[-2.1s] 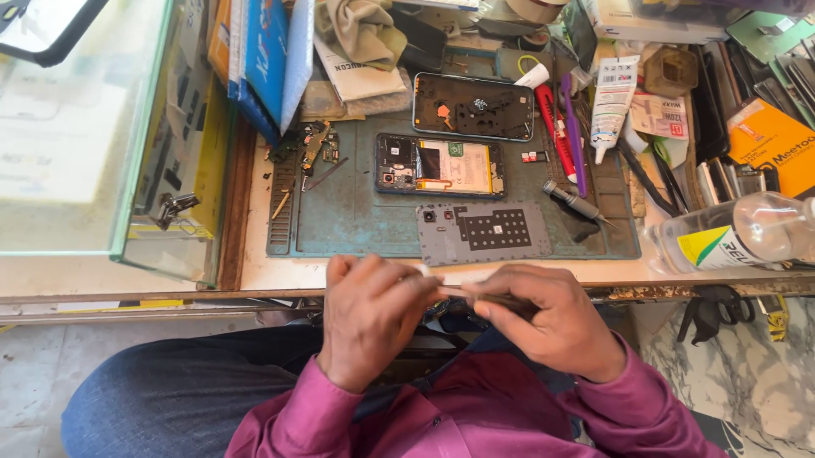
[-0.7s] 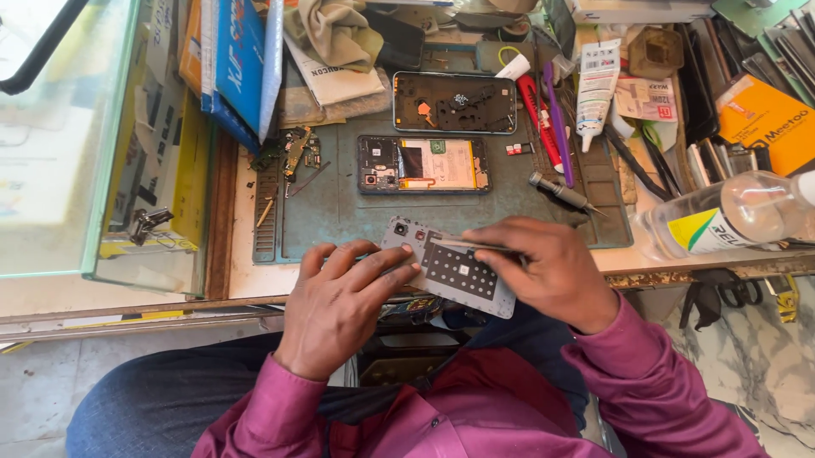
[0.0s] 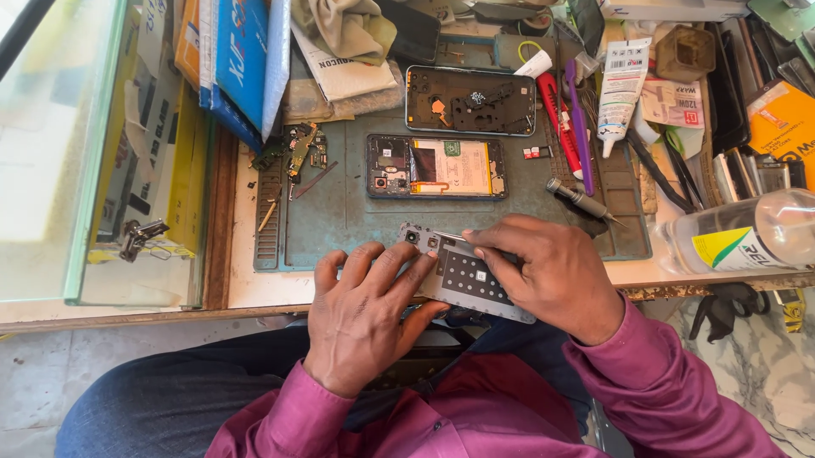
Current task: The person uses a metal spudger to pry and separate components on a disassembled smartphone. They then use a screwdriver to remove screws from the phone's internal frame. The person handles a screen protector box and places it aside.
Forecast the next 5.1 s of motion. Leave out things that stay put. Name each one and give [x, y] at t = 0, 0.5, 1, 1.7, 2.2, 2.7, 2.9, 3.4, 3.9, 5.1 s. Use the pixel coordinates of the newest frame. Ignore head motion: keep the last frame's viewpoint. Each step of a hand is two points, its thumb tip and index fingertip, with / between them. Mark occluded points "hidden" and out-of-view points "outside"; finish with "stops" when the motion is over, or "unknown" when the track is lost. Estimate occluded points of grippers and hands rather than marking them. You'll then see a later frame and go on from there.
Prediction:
metal tweezers / spudger: [474, 243] [473, 239] [475, 241] [481, 244] [472, 239] [468, 240] [462, 238] [471, 239] [473, 235] [473, 275]
left hand: [441, 307]/[428, 254] [446, 308]/[432, 255] [439, 306]/[429, 254] [441, 308]/[430, 257] [442, 308]/[430, 256] [442, 307]/[430, 255] [442, 306]/[431, 257] [441, 307]/[431, 257] [447, 312]/[427, 256] [369, 282]/[346, 301]
right hand: [482, 253]/[471, 238] [476, 249]/[467, 233] [477, 249]/[469, 237] [481, 254]/[474, 237] [472, 249]/[465, 234] [467, 251]/[460, 233] [467, 248]/[457, 235] [466, 248]/[466, 233] [468, 245]/[463, 224] [479, 287]/[467, 269]

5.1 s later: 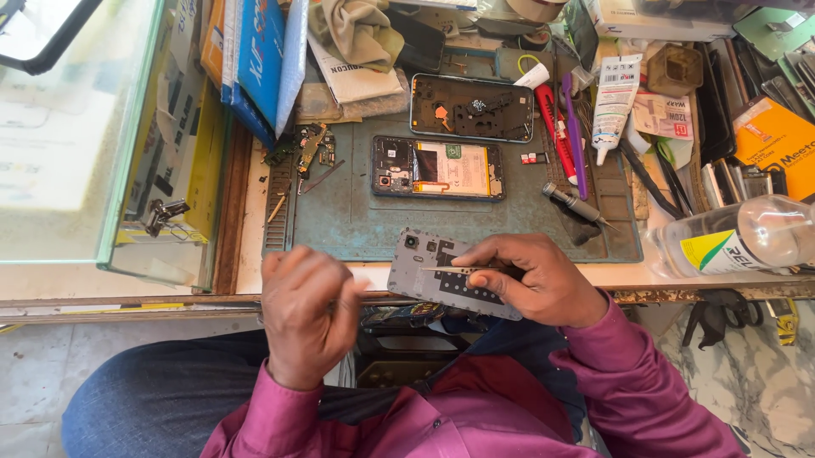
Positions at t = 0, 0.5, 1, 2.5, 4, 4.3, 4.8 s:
metal tweezers / spudger: [469, 270] [460, 241] [445, 236] [455, 236] [446, 233] [449, 230] [462, 229]
left hand: [371, 272]/[348, 289] [427, 301]/[419, 253] [431, 298]/[422, 256] [432, 300]/[419, 255] [430, 302]/[419, 259] [432, 303]/[420, 258] [439, 300]/[421, 251]
right hand: [474, 281]/[463, 264] [464, 250]/[451, 231] [456, 244]/[441, 232] [458, 244]/[449, 227] [452, 240]/[442, 231] [452, 238]/[440, 223] [465, 241]/[454, 221]

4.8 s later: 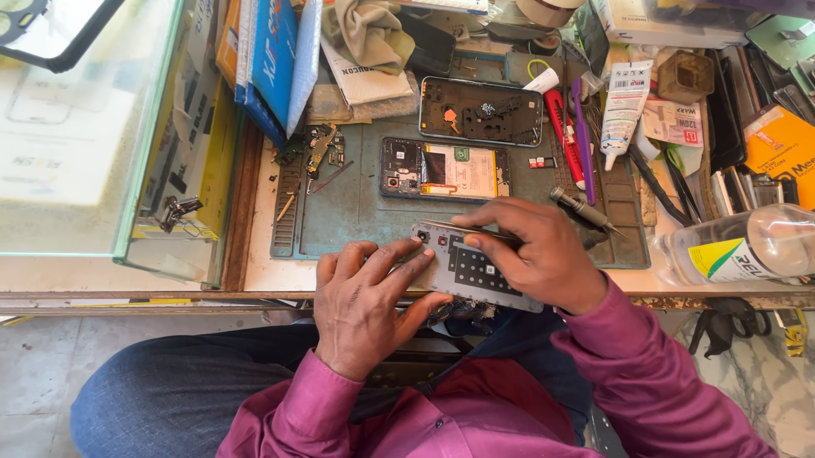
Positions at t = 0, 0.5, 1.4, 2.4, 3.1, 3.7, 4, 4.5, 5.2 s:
gray phone back cover: [476, 267] [470, 259] [466, 262] [468, 263] [466, 263] [447, 260] [463, 262] [457, 262] [454, 263]
metal tweezers / spudger: [469, 230] [487, 307] [453, 229] [447, 220] [450, 225] [426, 231] [452, 234] stops
left hand: [444, 300]/[427, 252] [445, 317]/[435, 303] [431, 288]/[411, 255] stops
right hand: [471, 242]/[461, 222] [491, 321]/[479, 303] [453, 240]/[447, 223] [453, 227]/[445, 217] [452, 230]/[444, 221] [443, 241]/[440, 230] [453, 239]/[446, 224] [447, 242]/[443, 226] [445, 243]/[439, 228]

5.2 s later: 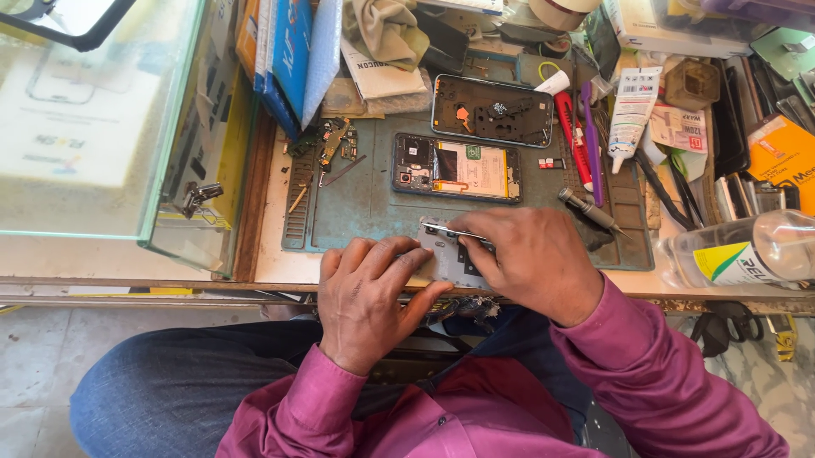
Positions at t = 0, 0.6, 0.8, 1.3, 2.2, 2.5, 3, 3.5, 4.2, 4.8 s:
gray phone back cover: [470, 261] [452, 260] [468, 262] [479, 249] [490, 249] [495, 254] [489, 263] [487, 275] [477, 286] [500, 287]
metal tweezers / spudger: [463, 234] [435, 226] [465, 235] [490, 311] [572, 279] [570, 283] [585, 299] [583, 304] [572, 310] [599, 266]
left hand: [445, 285]/[425, 251] [445, 285]/[426, 252] [445, 286]/[426, 252] [445, 310]/[442, 296] [435, 285]/[416, 245] [438, 288]/[427, 254] [442, 296]/[426, 283] [424, 283]/[423, 254] [429, 292]/[434, 257] [440, 313]/[445, 240]
right hand: [462, 241]/[457, 226] [455, 244]/[450, 229] [463, 245]/[456, 226] [495, 327]/[480, 302] [537, 295]/[559, 250] [551, 282]/[558, 252] [547, 302]/[553, 289] [539, 314]/[572, 263] [531, 320]/[561, 265] [568, 279]/[569, 258]

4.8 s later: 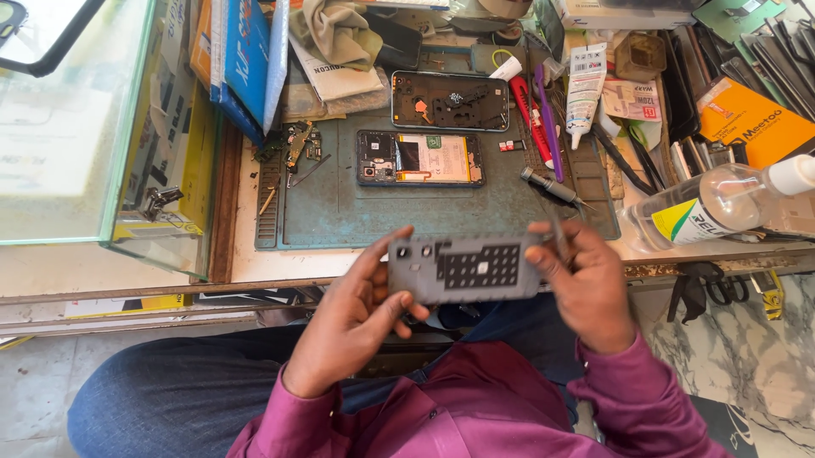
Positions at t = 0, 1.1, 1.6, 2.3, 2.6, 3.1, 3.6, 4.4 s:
gray phone back cover: [465, 268] [463, 107] stops
metal tweezers / spudger: [560, 238] [563, 62] hidden hidden hidden hidden hidden hidden
gray precision screwdriver: [554, 187] [554, 187] [554, 187] [549, 183] [577, 164] [569, 186] [559, 184] [542, 116]
opened smartphone with exposed battery: [419, 158] [419, 158] [419, 158] [419, 158] [419, 158] [428, 168] [434, 195] [430, 187]
left hand: [405, 299]/[404, 229] [392, 287]/[401, 264] [393, 288]/[403, 266] [397, 290]/[400, 268] [398, 204]/[373, 108] [396, 213]/[374, 92] [384, 229]/[378, 119] [400, 228]/[375, 145]
right hand: [533, 254]/[532, 234] [570, 91]/[576, 58] [576, 131]/[574, 124] [548, 195]/[553, 180] [568, 171]/[575, 164] [567, 187]/[567, 177] [553, 190]/[561, 177] [526, 130]/[544, 116]

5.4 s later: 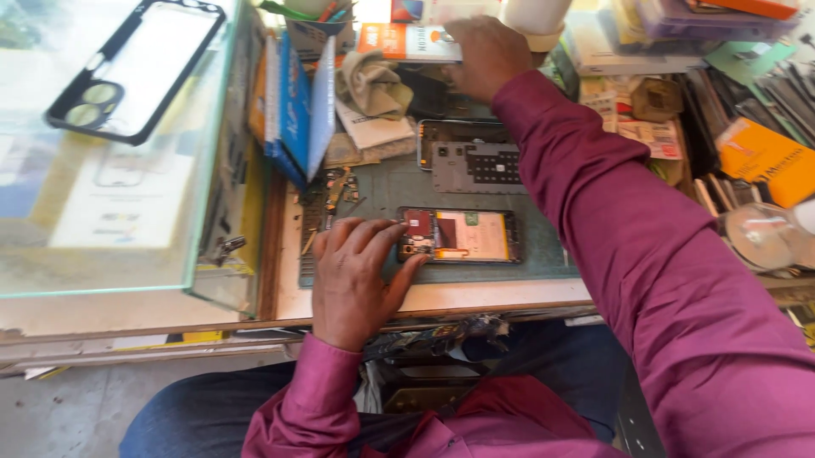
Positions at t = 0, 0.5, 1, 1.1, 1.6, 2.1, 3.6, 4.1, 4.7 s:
gray precision screwdriver: [561, 206] [562, 225] stops
orange and white screen protector package: [410, 42] [411, 38] [470, 18] [457, 60] [416, 211] [421, 187] [414, 219] [438, 236] [466, 268]
teal and black screen protector sheet: hidden hidden hidden hidden hidden [516, 265] [546, 279] [531, 287] hidden
left hand: [419, 256]/[400, 224] [413, 255]/[398, 227] [411, 253]/[399, 224] [415, 253]/[397, 216] [430, 189]/[437, 148] [412, 177]/[405, 133] [386, 200]/[412, 161] [441, 213]/[443, 171] [460, 286]/[457, 230]
right hand: [447, 63]/[447, 31] [443, 47]/[447, 29] [536, 16]/[536, 12] [540, 84]/[543, 90] [507, 244]/[479, 235] [540, 264]/[524, 244] [572, 317]/[576, 306] [534, 308]/[552, 293] [535, 280]/[544, 268]

